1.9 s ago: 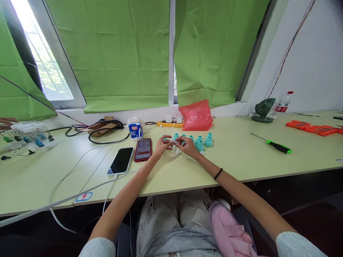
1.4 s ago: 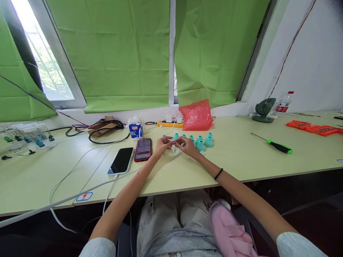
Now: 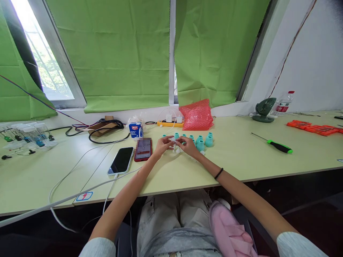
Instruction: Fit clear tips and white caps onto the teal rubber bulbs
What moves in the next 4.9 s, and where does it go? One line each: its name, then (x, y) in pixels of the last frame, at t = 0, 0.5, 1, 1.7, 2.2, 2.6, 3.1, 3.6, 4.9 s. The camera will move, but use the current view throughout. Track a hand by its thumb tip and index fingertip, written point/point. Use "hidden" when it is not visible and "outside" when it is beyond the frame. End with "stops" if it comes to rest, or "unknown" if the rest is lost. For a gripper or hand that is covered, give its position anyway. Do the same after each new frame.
clear plastic tip: (174, 140) (174, 140) (176, 141) (176, 142) (175, 142) (175, 142) (196, 133) (187, 137) (180, 139)
teal rubber bulb: hidden hidden hidden hidden hidden hidden (191, 146) (191, 146) (175, 146)
left hand: (175, 143)/(175, 137) (175, 142)/(175, 137) (175, 143)/(175, 140) (175, 142)/(173, 141) (174, 140)/(173, 141) (174, 140)/(174, 140) (171, 140)/(173, 140) (181, 150)/(184, 146) (181, 147)/(179, 145)
right hand: (175, 142)/(175, 143) (175, 144)/(175, 142) (176, 144)/(174, 142) (174, 145)/(174, 141) (174, 144)/(174, 142) (174, 144)/(175, 141) (193, 132)/(193, 132) (185, 136)/(186, 138) (178, 138)/(180, 139)

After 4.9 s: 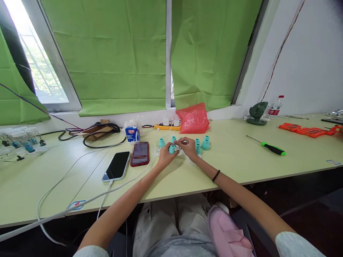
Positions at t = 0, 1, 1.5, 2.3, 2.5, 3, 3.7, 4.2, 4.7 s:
clear plastic tip: (178, 142) (179, 139) (175, 147) (172, 153) (172, 153) (174, 154) (172, 145) (172, 146) (176, 145)
teal rubber bulb: (172, 149) (165, 146) (169, 149) (168, 154) (169, 154) (168, 151) (168, 148) stops
left hand: (179, 151)/(176, 148) (170, 146)/(170, 148) (173, 152)/(170, 153) (168, 157)/(167, 155) (168, 157)/(167, 155) (170, 157)/(171, 155) (174, 147)/(168, 142) (172, 145)/(170, 143) (175, 148)/(174, 146)
right hand: (175, 141)/(178, 142) (176, 141)/(178, 140) (174, 148)/(174, 149) (172, 157)/(169, 153) (172, 158)/(170, 155) (175, 157)/(175, 158) (176, 144)/(177, 141) (174, 153)/(173, 150) (177, 143)/(177, 141)

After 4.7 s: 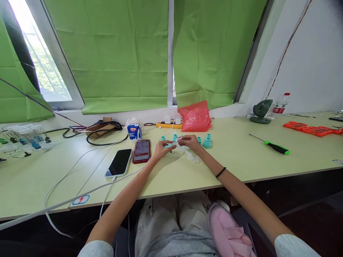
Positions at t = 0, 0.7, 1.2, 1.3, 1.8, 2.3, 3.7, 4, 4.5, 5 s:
clear plastic tip: (177, 143) (176, 144) (177, 144) (176, 144) (177, 144) (178, 146) (178, 142) (178, 141) (189, 130) (186, 127)
teal rubber bulb: (168, 146) (168, 147) (170, 147) (169, 148) (171, 149) (169, 149) (173, 148) (172, 148) (183, 140) (183, 136)
left hand: (176, 146)/(175, 144) (176, 146)/(175, 143) (176, 146)/(175, 142) (177, 147)/(174, 142) (177, 148)/(176, 143) (178, 148)/(177, 147) (178, 145)/(176, 144) (178, 146)/(176, 146) (175, 146)/(176, 141) (175, 163)/(178, 152)
right hand: (179, 141)/(179, 139) (179, 143)/(181, 143) (178, 142)/(182, 143) (178, 142)/(182, 143) (179, 142)/(178, 143) (180, 144)/(182, 146) (181, 138)/(178, 137) (180, 137)/(177, 137) (190, 124)/(188, 127) unknown

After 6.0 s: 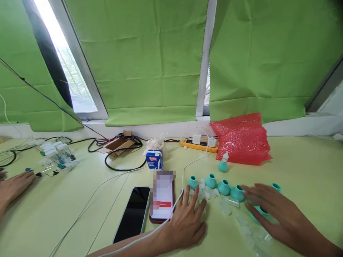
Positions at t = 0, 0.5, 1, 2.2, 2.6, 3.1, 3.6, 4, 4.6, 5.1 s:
clear plastic tip: hidden hidden hidden (210, 211) (210, 210) (212, 215) (220, 222) (218, 224) stops
left hand: (203, 227)/(207, 202) (200, 210)/(206, 196) (215, 228)/(216, 207) (204, 216)/(212, 205) (203, 214)/(210, 207) (205, 214)/(213, 215) (211, 224)/(216, 228) (213, 223)/(216, 225) (212, 219)/(215, 222) (211, 223)/(220, 225)
right hand: (247, 206)/(240, 193) (233, 218)/(228, 220) (227, 234)/(217, 226) (219, 218)/(211, 212) (219, 219)/(212, 213) (216, 219)/(209, 210) (218, 222)/(215, 216) (214, 229)/(214, 222) stops

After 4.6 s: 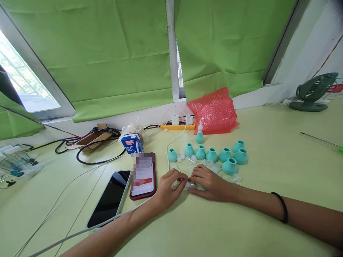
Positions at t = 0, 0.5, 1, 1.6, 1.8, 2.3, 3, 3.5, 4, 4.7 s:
teal rubber bulb: (200, 152) (200, 152) (200, 152) (200, 152) (200, 152) (200, 152) (200, 151) (187, 188) (200, 179) (201, 184)
clear plastic tip: (191, 184) (191, 185) (191, 184) (187, 187) (187, 189) (183, 184) (188, 174) (184, 173) (182, 176) (186, 183)
left hand: (185, 180)/(189, 182) (186, 183)/(193, 183) (185, 188)/(195, 185) (193, 192)/(192, 190) (193, 195)/(193, 190) (189, 187)/(188, 185) (186, 183)/(188, 171) (181, 178)/(179, 182) (185, 178)/(180, 182) (192, 187)/(192, 183)
right hand: (190, 190)/(189, 186) (190, 189)/(191, 185) (191, 188)/(193, 184) (194, 188)/(190, 186) (194, 189)/(191, 189) (196, 175)/(192, 156) (201, 152)/(201, 150) (190, 197)/(184, 182) (198, 183)/(191, 177) (203, 180)/(196, 180)

